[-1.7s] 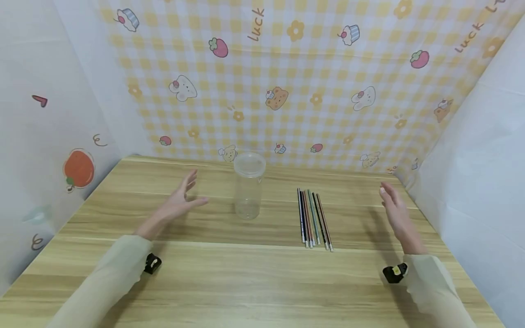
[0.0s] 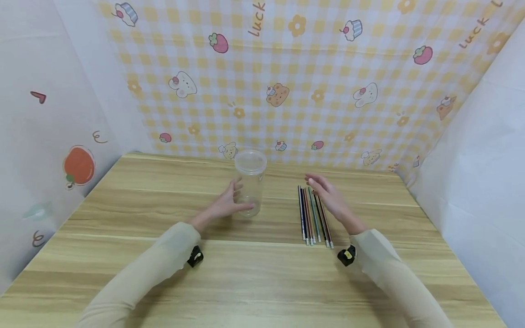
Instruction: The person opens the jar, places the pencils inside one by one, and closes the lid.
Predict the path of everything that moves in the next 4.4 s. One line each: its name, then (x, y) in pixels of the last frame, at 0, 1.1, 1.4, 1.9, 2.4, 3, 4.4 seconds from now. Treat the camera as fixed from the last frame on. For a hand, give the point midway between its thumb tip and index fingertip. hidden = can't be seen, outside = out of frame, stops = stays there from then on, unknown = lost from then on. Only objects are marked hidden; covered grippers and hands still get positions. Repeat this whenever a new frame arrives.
right hand: (306, 177) (251, 158) (244, 160) (242, 161) (240, 162) (245, 160) (239, 165)

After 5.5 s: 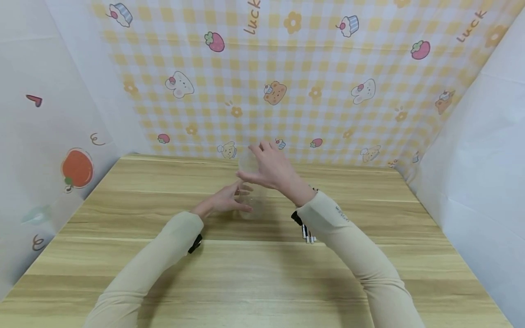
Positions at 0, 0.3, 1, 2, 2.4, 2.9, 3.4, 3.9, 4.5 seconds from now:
clear plastic jar lid: (253, 161) (253, 161) (253, 161) (278, 144) (288, 153) (304, 157) (322, 164) (341, 177) (352, 193)
right hand: (239, 160) (236, 163) (238, 163) (276, 130) (294, 140) (310, 148) (329, 154) (347, 168) (354, 185)

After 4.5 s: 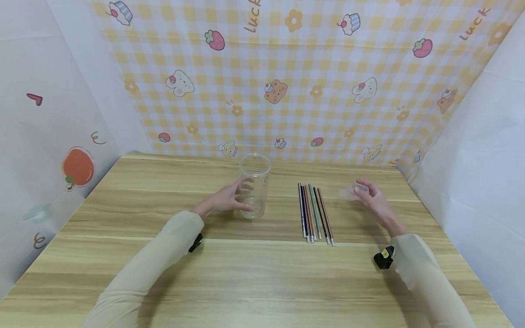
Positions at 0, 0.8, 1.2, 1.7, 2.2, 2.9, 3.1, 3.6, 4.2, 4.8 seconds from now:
clear plastic jar lid: (353, 192) (357, 207) stops
right hand: (355, 185) (357, 199) (357, 203) (354, 196) (338, 190) (323, 193) (321, 195) (320, 196) (322, 200) (326, 187)

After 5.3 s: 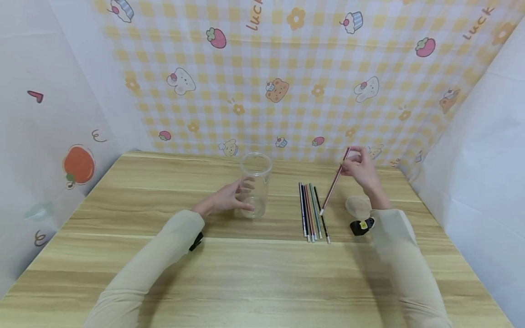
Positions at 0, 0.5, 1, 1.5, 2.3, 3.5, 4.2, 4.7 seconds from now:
red pencil: (335, 181) (330, 159) (328, 140) (304, 133) (261, 171) (255, 185) stops
right hand: (343, 154) (346, 131) (356, 109) (331, 103) (275, 144) (265, 150) (300, 151) (309, 168)

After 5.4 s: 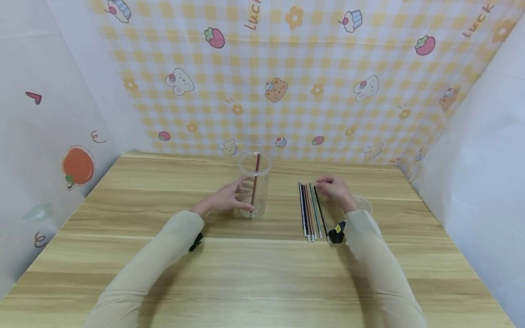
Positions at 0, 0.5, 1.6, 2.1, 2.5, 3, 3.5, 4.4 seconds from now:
black pencil: (322, 214) (321, 214) (327, 213) (332, 199) (327, 188) (323, 180) (321, 176) (317, 157)
right hand: (316, 183) (316, 189) (321, 184) (330, 170) (332, 158) (331, 150) (328, 144) (324, 123)

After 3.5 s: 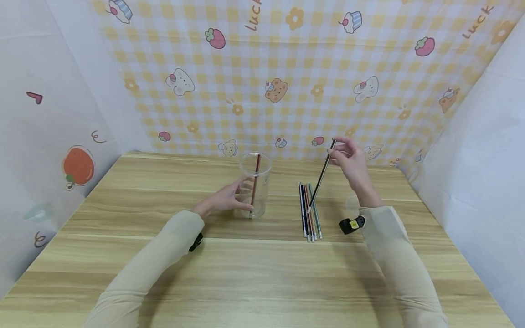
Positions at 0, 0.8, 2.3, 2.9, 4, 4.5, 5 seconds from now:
black pencil: (322, 176) (317, 157) (294, 129) (272, 155) (262, 183) (256, 184) (256, 184)
right hand: (328, 144) (325, 123) (316, 99) (286, 121) (261, 154) (271, 144) (294, 150)

